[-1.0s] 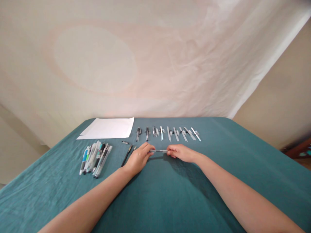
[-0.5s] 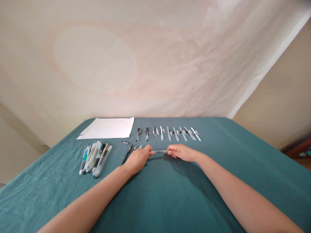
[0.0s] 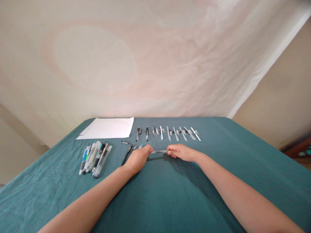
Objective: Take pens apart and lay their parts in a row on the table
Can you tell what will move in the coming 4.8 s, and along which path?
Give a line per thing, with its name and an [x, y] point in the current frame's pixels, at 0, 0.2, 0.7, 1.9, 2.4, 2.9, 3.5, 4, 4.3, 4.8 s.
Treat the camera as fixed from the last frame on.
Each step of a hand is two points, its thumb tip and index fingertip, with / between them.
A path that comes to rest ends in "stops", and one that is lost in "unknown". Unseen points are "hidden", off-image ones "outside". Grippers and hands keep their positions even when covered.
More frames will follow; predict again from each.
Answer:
clear pen barrel: [161, 152] [160, 153] [161, 150] [161, 149] [164, 147] [165, 148] [169, 149] [168, 143] [161, 153] [164, 146]
left hand: [151, 151]/[151, 153] [151, 150]/[150, 155] [152, 153]/[155, 150] [153, 153]/[154, 149] [150, 150]/[151, 153] [153, 153]/[153, 154] [154, 155]/[155, 156] [153, 154]/[154, 155] [156, 157]/[156, 153] [163, 166]/[168, 164]
right hand: [169, 154]/[170, 157] [168, 153]/[168, 156] [168, 152]/[169, 155] [168, 151]/[167, 153] [171, 148]/[168, 147] [168, 150]/[166, 150] [167, 153]/[167, 151] [169, 146]/[171, 149] [163, 155]/[165, 157] [161, 150]/[163, 155]

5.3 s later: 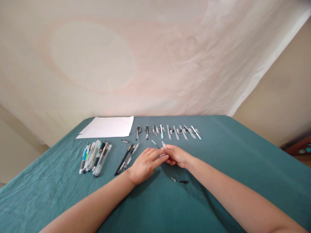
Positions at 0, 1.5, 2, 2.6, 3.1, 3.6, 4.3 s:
clear pen barrel: [164, 145] [155, 155] [175, 138] [204, 131] [206, 131] [204, 129] [204, 128]
left hand: [160, 162]/[169, 159] [181, 185]/[182, 184] [179, 182]/[181, 183] [181, 180]/[180, 181] [182, 181]/[180, 180] [181, 176]/[179, 175] [170, 161]/[171, 162]
right hand: [161, 149]/[162, 154] [163, 157]/[162, 157] [179, 142]/[179, 142] [207, 133]/[209, 133] [205, 131]/[210, 132] [205, 130]/[210, 130] [183, 170]/[182, 171]

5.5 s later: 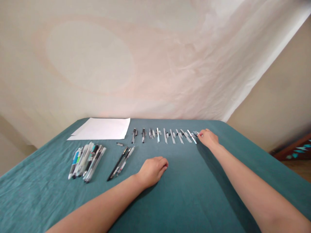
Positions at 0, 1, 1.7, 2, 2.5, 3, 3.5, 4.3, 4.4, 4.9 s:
black pen: [117, 164] [117, 164] [118, 163] [109, 161] [159, 170] [167, 161] [166, 162] [168, 155] [168, 158] [168, 162]
left hand: [166, 167]/[167, 168] [166, 168]/[168, 169] [123, 155]/[121, 153] [116, 155]/[117, 154] [161, 159]/[159, 157] [164, 162]/[164, 163] [164, 165]/[161, 168] [160, 156]/[160, 151] [163, 160]/[163, 153] [163, 161]/[161, 163]
right hand: [199, 134]/[200, 136] [197, 133]/[201, 133] [176, 149]/[174, 151] [173, 155]/[172, 157] [170, 155]/[167, 158] [169, 163]/[168, 166] [168, 166]/[169, 168] [170, 158]/[169, 159] [170, 160]/[168, 163] [171, 162]/[170, 169]

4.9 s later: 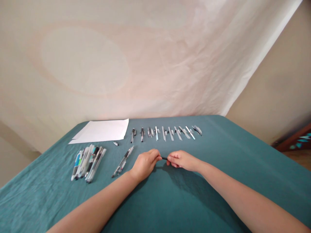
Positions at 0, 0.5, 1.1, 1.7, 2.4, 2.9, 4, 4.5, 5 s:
black pen: [165, 159] [164, 156] [165, 154] [166, 153] [180, 143] [167, 151] [188, 131] [204, 129] [205, 130]
left hand: [160, 158]/[159, 160] [159, 155]/[157, 161] [157, 153]/[157, 154] [157, 153]/[157, 154] [145, 146]/[146, 148] [154, 151]/[155, 152] [164, 166]/[164, 161] [163, 163]/[164, 162] [158, 163]/[161, 160]
right hand: [168, 158]/[168, 166] [167, 158]/[167, 161] [170, 154]/[173, 158] [171, 154]/[172, 153] [184, 144]/[183, 144] [171, 154]/[169, 154] [189, 136]/[189, 138] [205, 131]/[207, 131] [207, 132]/[209, 131]

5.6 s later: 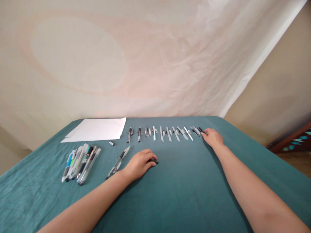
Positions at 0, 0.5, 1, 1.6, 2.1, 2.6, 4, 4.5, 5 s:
black pen cap: [154, 161] [157, 161] [159, 158] [208, 131] [204, 131] [206, 133] stops
frosted white pen: hidden hidden hidden hidden hidden hidden hidden [79, 153] [137, 158]
left hand: [156, 164]/[158, 161] [154, 162]/[158, 157] [151, 157]/[155, 155] [152, 158]/[155, 157] [152, 159]/[155, 159] [148, 161]/[152, 159] [85, 155]/[77, 153] [81, 154]/[80, 149] [130, 154]/[131, 154]
right hand: [204, 133]/[206, 132] [203, 129]/[203, 128] [163, 158]/[163, 156] [210, 131]/[212, 133] [208, 132]/[208, 133] [189, 136]/[185, 135] [182, 149]/[177, 148] [181, 149]/[177, 148] [166, 154]/[161, 153]

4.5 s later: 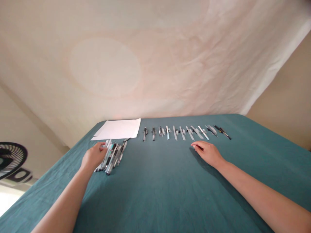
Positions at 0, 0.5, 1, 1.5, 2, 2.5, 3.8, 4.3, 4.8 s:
frosted white pen: [105, 148] [154, 153] [169, 161] [169, 163] [173, 160] [171, 161] [165, 151] stops
left hand: [107, 148]/[105, 145] [148, 149]/[148, 149] [166, 161]/[167, 163] [166, 164]/[164, 169] [158, 156]/[158, 159] [146, 154]/[142, 151] [152, 152]/[153, 151] [154, 154]/[154, 153] [154, 155]/[153, 158]
right hand: [196, 146]/[191, 146] [180, 150]/[176, 149] [172, 165]/[172, 165] [170, 167]/[172, 170] [171, 163]/[171, 162] [172, 163]/[168, 161] [178, 150]/[178, 159] [179, 149]/[182, 157] [179, 150]/[183, 157]

